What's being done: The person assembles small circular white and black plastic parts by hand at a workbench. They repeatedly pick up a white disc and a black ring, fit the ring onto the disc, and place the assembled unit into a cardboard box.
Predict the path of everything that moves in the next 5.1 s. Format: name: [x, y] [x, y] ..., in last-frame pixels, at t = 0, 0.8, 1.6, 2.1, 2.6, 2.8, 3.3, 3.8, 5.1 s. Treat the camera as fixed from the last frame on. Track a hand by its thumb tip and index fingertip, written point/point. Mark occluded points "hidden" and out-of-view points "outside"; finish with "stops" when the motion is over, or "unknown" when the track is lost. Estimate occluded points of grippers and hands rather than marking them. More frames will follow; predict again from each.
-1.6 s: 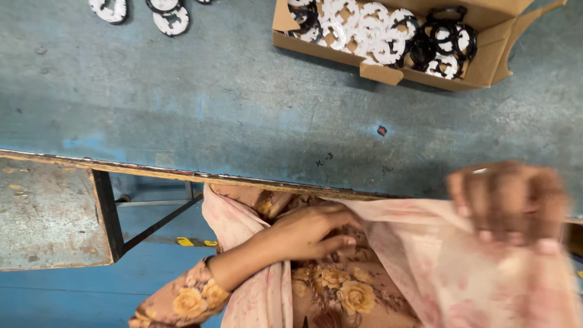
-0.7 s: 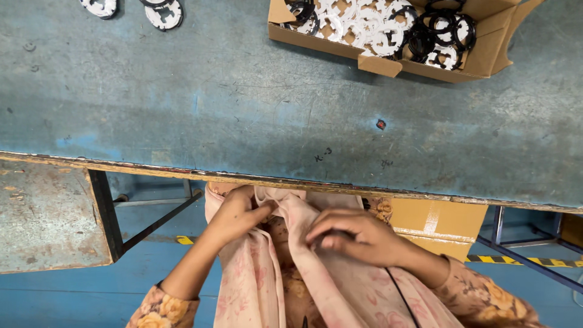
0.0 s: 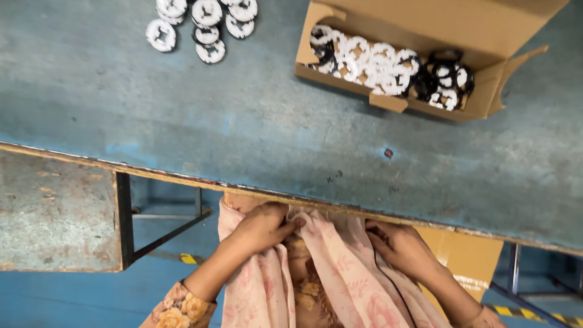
left hand: [301, 221]/[284, 219] outside outside outside outside outside outside [512, 75]/[509, 71] outside
right hand: [371, 238]/[367, 228] [410, 206]/[396, 195] [394, 118]/[392, 108] [393, 114]/[391, 106] [395, 116]/[394, 109] [396, 118]/[395, 112] [396, 117]/[395, 110] [414, 85]/[414, 80] outside

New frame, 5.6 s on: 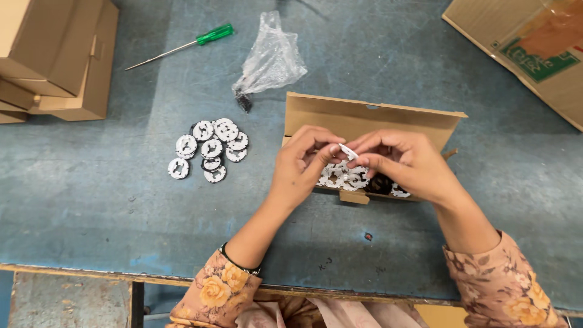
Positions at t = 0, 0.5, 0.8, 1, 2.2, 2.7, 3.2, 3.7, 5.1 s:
white plastic disc: [348, 152] [426, 129] [417, 132] [416, 134] [369, 168] [372, 164] [376, 163] [374, 160] [368, 173]
black plastic ring: [300, 157] [300, 157] [300, 157] [300, 157] hidden hidden [346, 157] [350, 161] [365, 185]
left hand: [335, 148]/[339, 139] [361, 174]/[358, 159] [364, 176]/[361, 166] [360, 169]/[353, 164] [332, 157]/[328, 149] [313, 158]/[312, 160] [331, 154]/[335, 149] [334, 159]/[339, 154] [353, 185]/[365, 158]
right hand: [363, 159]/[355, 156] [437, 136]/[432, 136] [425, 138]/[421, 127] [426, 139]/[420, 126] [380, 174]/[377, 162] [383, 170]/[378, 156] [385, 172]/[381, 153] [382, 168]/[372, 147] [376, 184]/[370, 179]

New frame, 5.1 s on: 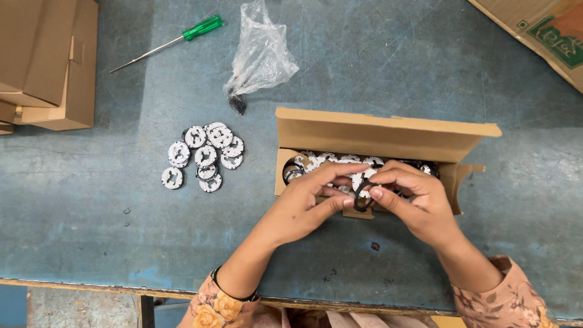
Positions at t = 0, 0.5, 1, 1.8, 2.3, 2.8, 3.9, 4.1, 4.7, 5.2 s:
white plastic disc: [365, 180] [369, 176] [373, 175] [383, 174] [381, 171] [372, 176] [366, 180] [369, 179] [388, 174] [378, 187]
black plastic ring: [363, 195] [362, 191] [360, 186] [352, 175] [348, 174] [339, 166] [348, 188] [351, 193] [356, 179] [360, 179]
left hand: [348, 199]/[361, 167] [344, 187]/[355, 170] [345, 186]/[352, 175] [337, 176]/[346, 161] [334, 173]/[343, 157] [324, 165]/[331, 150] [347, 185]/[348, 175] [353, 191]/[352, 181] [347, 185]/[351, 164] [347, 189]/[356, 158]
right hand: [375, 193]/[368, 187] [374, 190]/[369, 182] [388, 176]/[372, 179] [379, 190]/[390, 181] [384, 185]/[395, 162] [386, 184]/[389, 161] [387, 182]/[384, 170] [387, 180]/[386, 167] [378, 192]/[389, 157] [369, 201]/[384, 170]

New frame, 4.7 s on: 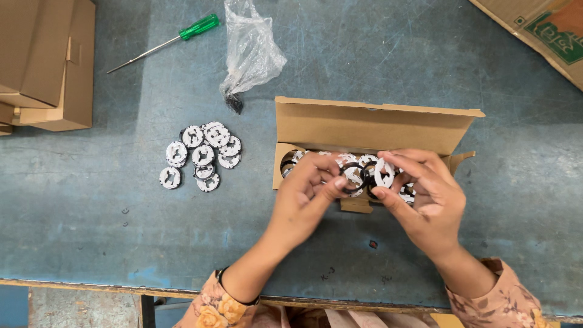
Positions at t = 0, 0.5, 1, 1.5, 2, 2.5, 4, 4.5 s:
white plastic disc: [384, 173] [375, 186] [378, 193] [367, 190] [381, 189] [372, 185] [368, 188] [366, 188]
black plastic ring: [353, 178] [357, 178] [351, 174] [341, 172] [351, 173] [368, 185] stops
left hand: [344, 184]/[347, 162] [344, 188]/[353, 157] [345, 193]/[349, 157] [343, 186]/[356, 165] [327, 171]/[351, 165] [351, 196]/[352, 183] [352, 198]/[359, 169] [356, 193]/[364, 169]
right hand: [375, 191]/[386, 156] [365, 200]/[380, 169] [370, 208]/[382, 179] [360, 205]/[369, 173] [377, 204]/[384, 173] [363, 202]/[373, 172] [361, 205]/[367, 181] [358, 203]/[369, 176]

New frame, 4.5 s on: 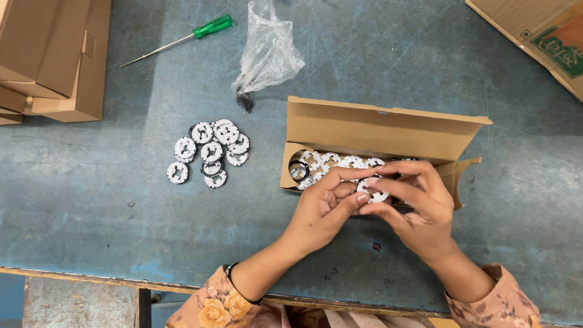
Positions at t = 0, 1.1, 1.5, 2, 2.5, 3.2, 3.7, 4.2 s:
white plastic disc: [373, 190] [370, 194] [371, 185] [370, 193] [362, 179] [368, 184] [371, 187] [373, 196]
black plastic ring: [373, 190] [370, 194] [371, 184] [370, 192] [362, 179] [368, 184] [371, 186] [373, 195]
left hand: [363, 195]/[371, 172] [356, 197]/[368, 181] [363, 195]/[364, 169] [362, 200]/[366, 175] [354, 190]/[357, 165] [360, 195]/[359, 169] [354, 189]/[355, 177] [363, 195]/[359, 191]
right hand: [364, 205]/[376, 179] [380, 194]/[386, 186] [385, 191]/[386, 182] [381, 193]/[379, 182] [397, 181]/[379, 171] [379, 196]/[376, 181] [381, 195]/[379, 182] [382, 191]/[378, 184]

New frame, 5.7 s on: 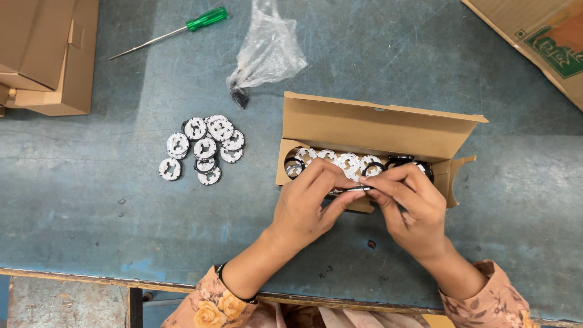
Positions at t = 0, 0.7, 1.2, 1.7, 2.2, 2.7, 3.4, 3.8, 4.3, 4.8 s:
white plastic disc: [359, 188] [359, 181] [361, 184] [200, 144] [183, 161] stops
black plastic ring: [359, 189] [359, 181] [361, 183] [200, 144] [183, 161] stops
black plastic ring: [373, 170] [373, 170] [373, 170] [373, 170] [389, 178] [357, 182] [367, 170] [331, 156] [304, 141] [337, 171]
black plastic ring: hidden hidden hidden [384, 184] [384, 184] [378, 182] [376, 170] [386, 180] hidden hidden
white plastic disc: hidden hidden hidden hidden hidden hidden hidden [343, 172] [337, 171] [364, 166]
left hand: [359, 195]/[347, 182] [345, 182]/[344, 175] [350, 188]/[343, 182] [191, 141]/[180, 136] [377, 192]/[387, 178] [349, 175]/[351, 176] [344, 186]/[358, 160] [325, 172]/[329, 131] [291, 144]/[305, 120] [322, 169]/[343, 153]
right hand: [371, 187]/[368, 177] [365, 199]/[370, 176] [367, 196]/[365, 178] [402, 161]/[403, 141] [473, 151]/[456, 161] [401, 177]/[394, 171] [372, 188]/[379, 182] [378, 184]/[384, 169] [341, 188]/[337, 169] [377, 177]/[381, 171]

